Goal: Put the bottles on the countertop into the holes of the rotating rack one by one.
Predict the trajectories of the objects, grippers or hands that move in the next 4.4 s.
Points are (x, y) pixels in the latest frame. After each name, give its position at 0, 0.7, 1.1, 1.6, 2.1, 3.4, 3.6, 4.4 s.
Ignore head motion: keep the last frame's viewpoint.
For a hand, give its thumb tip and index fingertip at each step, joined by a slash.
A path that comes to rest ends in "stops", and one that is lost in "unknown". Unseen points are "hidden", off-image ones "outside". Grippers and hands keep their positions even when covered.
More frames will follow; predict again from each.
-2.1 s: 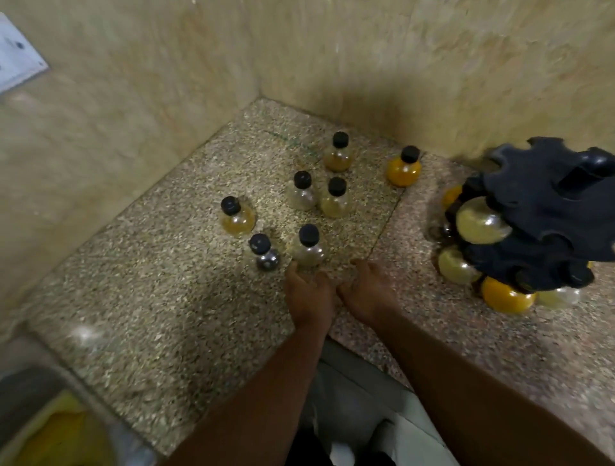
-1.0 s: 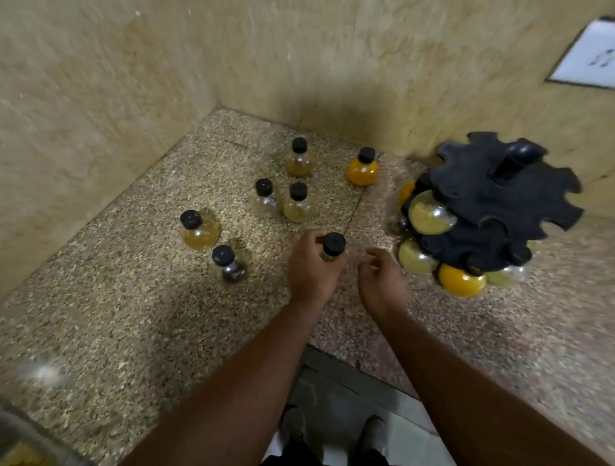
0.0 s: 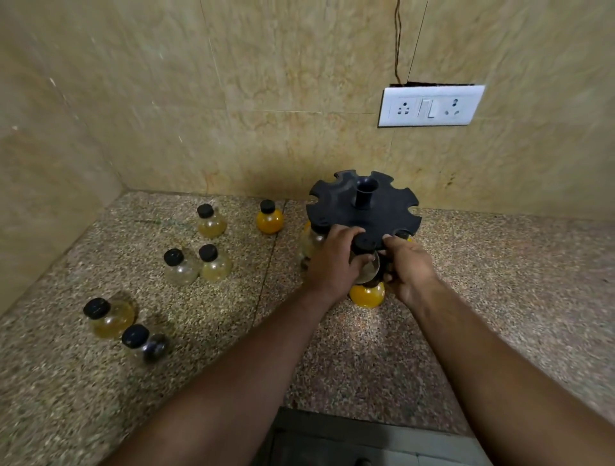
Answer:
round bottle with whitish contents: (366, 264) (321, 243) (314, 243) stops
round bottle with dark contents: (147, 345) (147, 345) (147, 345) (147, 345) (154, 341) (366, 262) (365, 261) (319, 238)
black rotating bottle rack: (363, 217) (369, 220) (378, 224) (378, 224) (378, 224) (363, 216) (362, 215) (367, 221)
left hand: (369, 254)/(360, 230) (309, 246)/(295, 231) (231, 320)/(222, 312) (158, 355)/(117, 361) (163, 333)/(138, 329) (374, 251)/(357, 230) (368, 246)/(353, 226) (270, 264)/(263, 252)
right hand: (385, 238)/(379, 241) (337, 260)/(329, 277) (250, 318)/(252, 312) (183, 381)/(202, 332) (187, 373)/(202, 329) (384, 236)/(380, 241) (381, 236)/(378, 241) (299, 273)/(297, 288)

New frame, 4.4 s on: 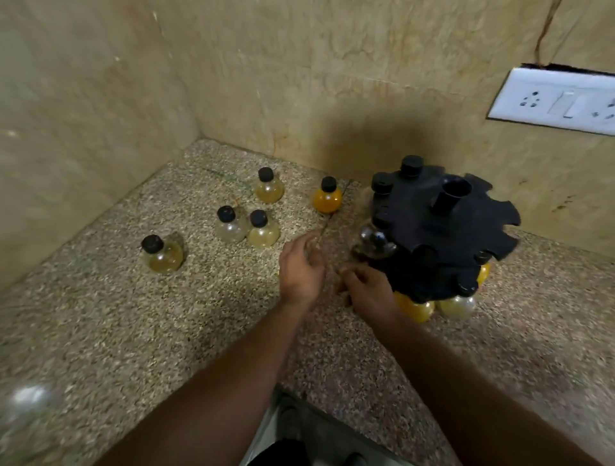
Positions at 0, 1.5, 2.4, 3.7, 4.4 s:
round bottle with pale yellow contents: (262, 231) (276, 235) (416, 285) (376, 221) (376, 221)
left hand: (316, 249)/(313, 234) (285, 229)/(271, 213) (431, 283)/(412, 251) (318, 217)/(317, 221) (328, 190)/(318, 174)
right hand: (344, 268)/(337, 283) (290, 268)/(305, 248) (460, 249)/(449, 257) (325, 249)/(323, 248) (292, 247)/(318, 226)

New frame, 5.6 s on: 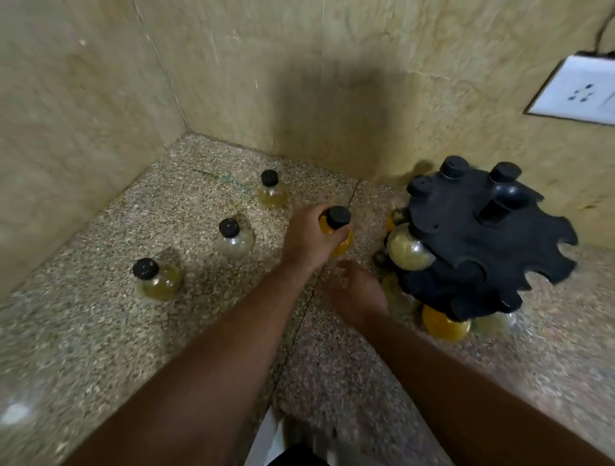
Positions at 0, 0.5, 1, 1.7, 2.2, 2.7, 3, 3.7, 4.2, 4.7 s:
round bottle with orange contents: (336, 233) (413, 309) (461, 296) (449, 283) (406, 240) stops
round bottle with whitish contents: (234, 240) (234, 240) (234, 240) (234, 240) (234, 240) (234, 240) (234, 237) (275, 266) (420, 305) (454, 285)
black rotating bottle rack: (483, 238) (483, 238) (479, 232) (478, 234) (464, 247) (464, 247) (464, 247) (464, 247) (464, 247) (473, 230)
left hand: (350, 226)/(334, 205) (439, 309)/(419, 282) (479, 293)/(464, 256) (461, 267)/(434, 236) (322, 264)/(307, 244) (242, 249)/(210, 234) (240, 235)/(223, 217) (286, 268)/(272, 251) (446, 312)/(426, 279) (483, 288)/(463, 248)
right hand: (329, 277)/(338, 261) (462, 312)/(454, 301) (508, 278)/(495, 278) (487, 278)/(479, 292) (359, 278)/(353, 280) (257, 291)/(277, 259) (249, 301)/(268, 255) (305, 276)/(313, 264) (470, 296)/(455, 291) (508, 278)/(489, 283)

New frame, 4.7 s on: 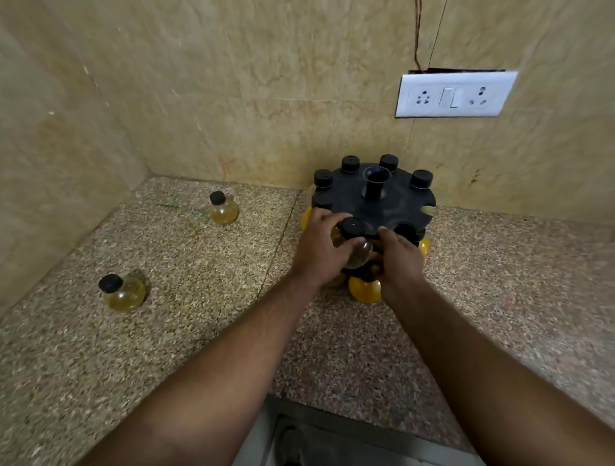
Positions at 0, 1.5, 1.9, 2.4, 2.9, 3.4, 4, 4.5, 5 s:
round bottle with whitish contents: (354, 247) (321, 188) stops
round bottle with amber contents: (124, 293) (124, 293) (122, 293) (133, 287) (200, 263) (317, 266) (355, 252) (351, 249) (319, 219)
black rotating bottle rack: (372, 208) (369, 220) (369, 220) (369, 220) (369, 220) (369, 220) (372, 208) (376, 206) (378, 211)
left hand: (362, 239)/(347, 214) (159, 289)/(165, 297) (122, 286)/(91, 298) (138, 274)/(120, 273) (205, 253)/(188, 246) (323, 257)/(308, 237) (365, 240)/(349, 219) (357, 231)/(339, 214) (289, 226)/(287, 224)
right hand: (381, 230)/(371, 237) (203, 281)/(204, 279) (168, 305)/(181, 279) (169, 303)/(177, 275) (226, 266)/(228, 258) (353, 240)/(344, 244) (382, 229)/(372, 238) (377, 230)/(368, 237) (301, 248)/(296, 261)

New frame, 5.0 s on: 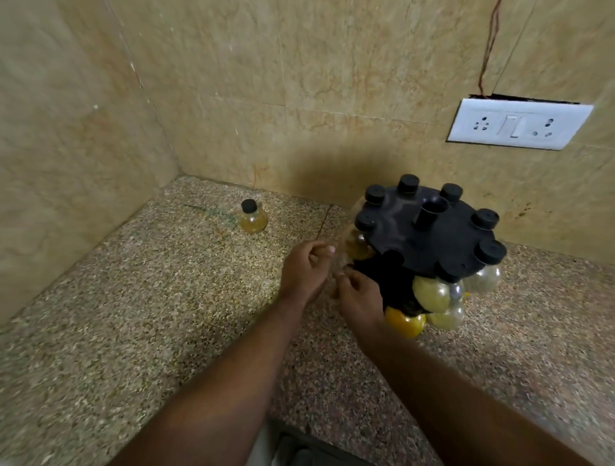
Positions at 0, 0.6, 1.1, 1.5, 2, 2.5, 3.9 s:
round bottle with amber contents: (253, 219) (253, 219) (252, 216) (249, 215) (257, 208) (311, 256) (416, 288)
left hand: (330, 247)/(326, 244) (247, 223)/(238, 217) (255, 211)/(246, 199) (253, 208)/(241, 196) (264, 201)/(249, 187) (325, 247)/(307, 231) (439, 278)/(418, 249)
right hand: (342, 274)/(334, 286) (265, 247)/(277, 238) (239, 259)/(262, 234) (239, 257)/(263, 233) (255, 240)/(279, 225) (325, 256)/(328, 258) (441, 272)/(438, 280)

